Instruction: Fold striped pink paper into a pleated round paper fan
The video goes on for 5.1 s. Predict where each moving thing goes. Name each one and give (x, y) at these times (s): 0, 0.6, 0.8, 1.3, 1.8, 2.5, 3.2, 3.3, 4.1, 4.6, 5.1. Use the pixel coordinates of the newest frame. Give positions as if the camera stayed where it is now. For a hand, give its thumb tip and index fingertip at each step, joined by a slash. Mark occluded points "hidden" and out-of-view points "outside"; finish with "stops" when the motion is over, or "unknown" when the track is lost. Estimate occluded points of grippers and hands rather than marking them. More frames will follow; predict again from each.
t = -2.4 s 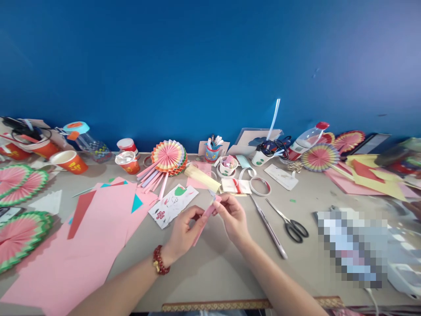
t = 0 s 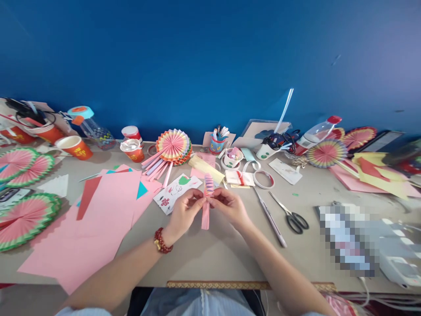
striped pink pleated paper fan: (207, 200) (211, 204) (211, 204) (214, 204) (216, 204) (217, 207) stops
left hand: (205, 198)/(203, 198) (209, 202)/(207, 203) (209, 202)/(208, 201) (209, 202)/(208, 201) (211, 202)/(208, 203) stops
right hand: (209, 199)/(210, 198) (213, 204)/(215, 203) (214, 203)/(215, 203) (216, 204)/(217, 201) (218, 204)/(217, 202) (218, 206)/(217, 204) (218, 208)/(219, 204) (218, 208)/(219, 204) (218, 208)/(218, 206) (219, 208)/(219, 204) (219, 208)/(219, 202)

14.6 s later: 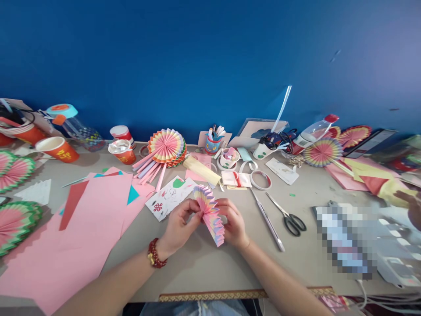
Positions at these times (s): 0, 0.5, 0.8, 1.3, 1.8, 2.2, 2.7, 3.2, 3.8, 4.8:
left hand: (202, 211)/(200, 215) (204, 211)/(203, 208) (202, 210)/(201, 207) (202, 208)/(201, 205) (202, 208)/(200, 207) (204, 210)/(201, 211) (206, 215)/(203, 216) (206, 214)/(203, 214) (203, 215)/(200, 209) (202, 220)/(207, 212)
right hand: (212, 218)/(212, 215) (212, 221)/(213, 217) (214, 222)/(217, 216) (231, 226)/(225, 221) (214, 224)/(207, 213) (215, 218)/(208, 214) (215, 220)/(209, 218) (215, 221)/(209, 216) (218, 218)/(210, 217) (217, 224)/(214, 224)

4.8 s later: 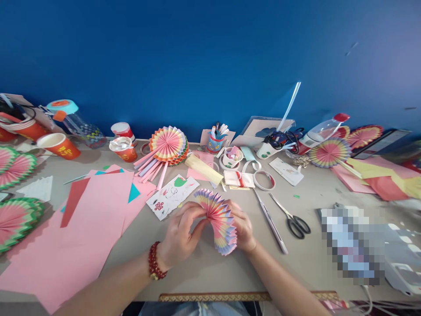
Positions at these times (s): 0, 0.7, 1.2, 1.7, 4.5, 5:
striped pink pleated paper fan: (218, 219) (218, 219) (218, 220) (219, 219) (215, 215) (206, 204)
left hand: (204, 221)/(209, 213) (203, 220)/(208, 215) (204, 221)/(210, 217) (204, 220)/(210, 216) (209, 211)/(206, 203) (202, 200)/(199, 195)
right hand: (220, 226)/(216, 226) (218, 220)/(220, 225) (217, 223)/(218, 221) (218, 222)/(217, 222) (208, 224)/(204, 211) (214, 228)/(225, 184)

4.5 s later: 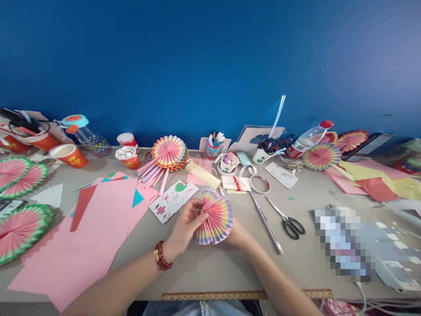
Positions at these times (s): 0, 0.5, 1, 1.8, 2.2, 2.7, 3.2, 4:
striped pink pleated paper fan: (213, 217) (204, 206) (204, 208) (206, 207) (207, 205) (206, 205) (207, 208) (208, 212)
left hand: (207, 213)/(204, 206) (200, 202)/(198, 198) (197, 203)/(201, 199) (199, 205)/(198, 203) (201, 207)/(199, 200) (199, 204)/(198, 201) (202, 205)/(201, 203) (206, 210)/(205, 208)
right hand: (207, 225)/(202, 213) (212, 228)/(221, 188) (224, 212)/(216, 207) (223, 216)/(216, 209) (218, 221)/(222, 200) (215, 220)/(223, 192) (222, 221)/(217, 196) (231, 209)/(218, 198)

